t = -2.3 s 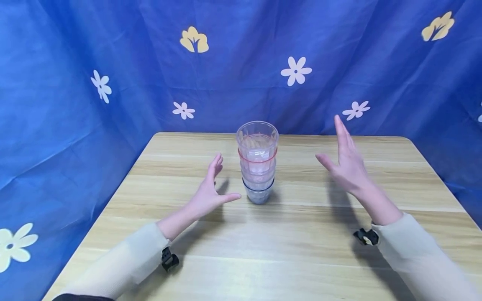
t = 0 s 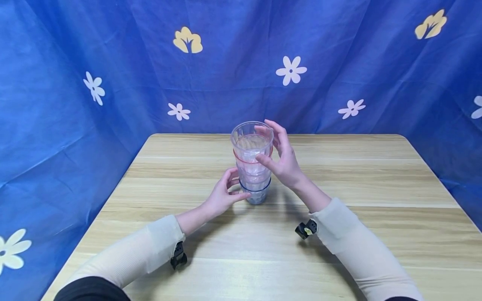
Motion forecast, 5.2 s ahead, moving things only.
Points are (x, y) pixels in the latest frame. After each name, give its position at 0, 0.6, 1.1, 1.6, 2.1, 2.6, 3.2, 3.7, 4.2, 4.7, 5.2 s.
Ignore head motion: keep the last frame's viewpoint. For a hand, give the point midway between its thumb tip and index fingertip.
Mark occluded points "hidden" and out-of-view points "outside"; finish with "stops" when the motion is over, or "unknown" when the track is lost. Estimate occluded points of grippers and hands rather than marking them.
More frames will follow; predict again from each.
clear plastic cup: (252, 145) (252, 143) (253, 143) (254, 140) (255, 131) (274, 109) (312, 120) (313, 136) (309, 147) (305, 151) (304, 152)
right hand: (249, 137) (248, 137) (247, 136) (249, 135) (251, 124) (273, 98) (308, 114) (308, 134) (302, 145) (300, 147) (299, 149)

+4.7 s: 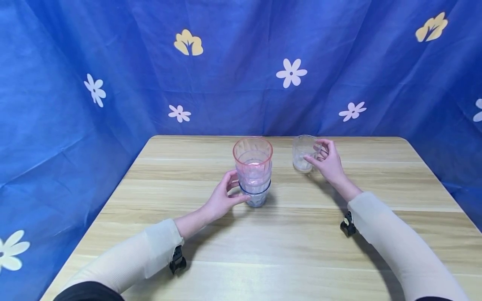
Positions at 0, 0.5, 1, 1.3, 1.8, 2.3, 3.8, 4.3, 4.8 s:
pink plastic cup: (253, 158) (253, 158) (253, 158) (253, 158) (253, 158) (252, 158) (286, 125) (330, 126) (353, 138)
right hand: (300, 149) (300, 151) (303, 143) (290, 139) (262, 147) (245, 153) (280, 116) (325, 119) (350, 132)

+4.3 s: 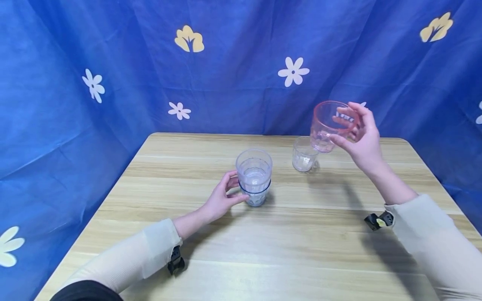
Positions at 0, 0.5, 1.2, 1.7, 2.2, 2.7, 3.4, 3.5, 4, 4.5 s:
pink plastic cup: (332, 126) (354, 138) (349, 152) (344, 156) stops
right hand: (327, 119) (351, 132) (342, 147) (338, 150) (339, 151) (342, 148) (299, 149) (289, 152) (254, 164) (247, 166)

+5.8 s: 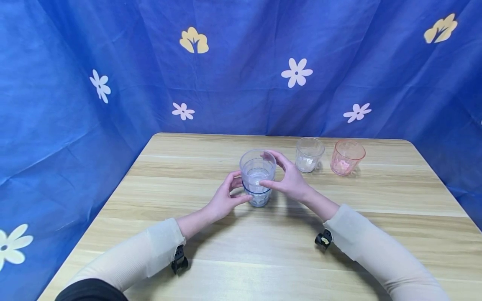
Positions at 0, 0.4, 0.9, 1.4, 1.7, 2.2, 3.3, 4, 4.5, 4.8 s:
pale lavender plastic cup: (258, 169) (259, 169) (259, 166) (262, 162) (271, 149) (301, 143) (315, 179) (314, 182) stops
right hand: (251, 167) (251, 167) (252, 163) (254, 158) (265, 144) (294, 139) (309, 178) (308, 182) (307, 167) (288, 164)

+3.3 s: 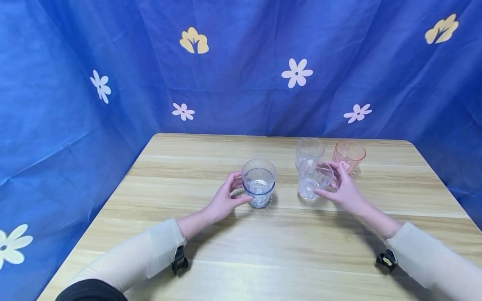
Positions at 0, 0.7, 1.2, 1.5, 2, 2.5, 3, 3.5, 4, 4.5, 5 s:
clear plastic cup: (259, 177) (259, 177) (259, 177) (259, 177) (259, 177) (257, 179) (258, 179) (260, 177) (264, 168) (285, 156) (326, 147)
right hand: (309, 178) (308, 182) (307, 167) (288, 165) (256, 172) (251, 175) (251, 175) (251, 174) (256, 163) (279, 150) (321, 144)

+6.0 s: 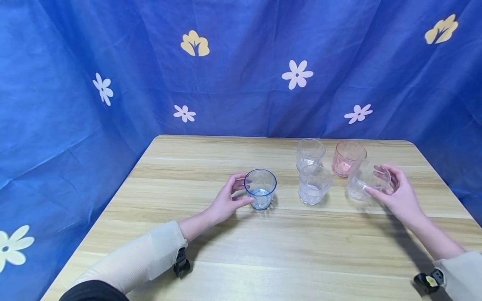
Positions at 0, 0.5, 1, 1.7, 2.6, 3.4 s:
blue plastic cup: (261, 189) (261, 189) (261, 189) (260, 190) (269, 195) (306, 211)
right hand: (363, 179) (356, 184) (358, 182) (349, 161) (340, 164) (365, 173)

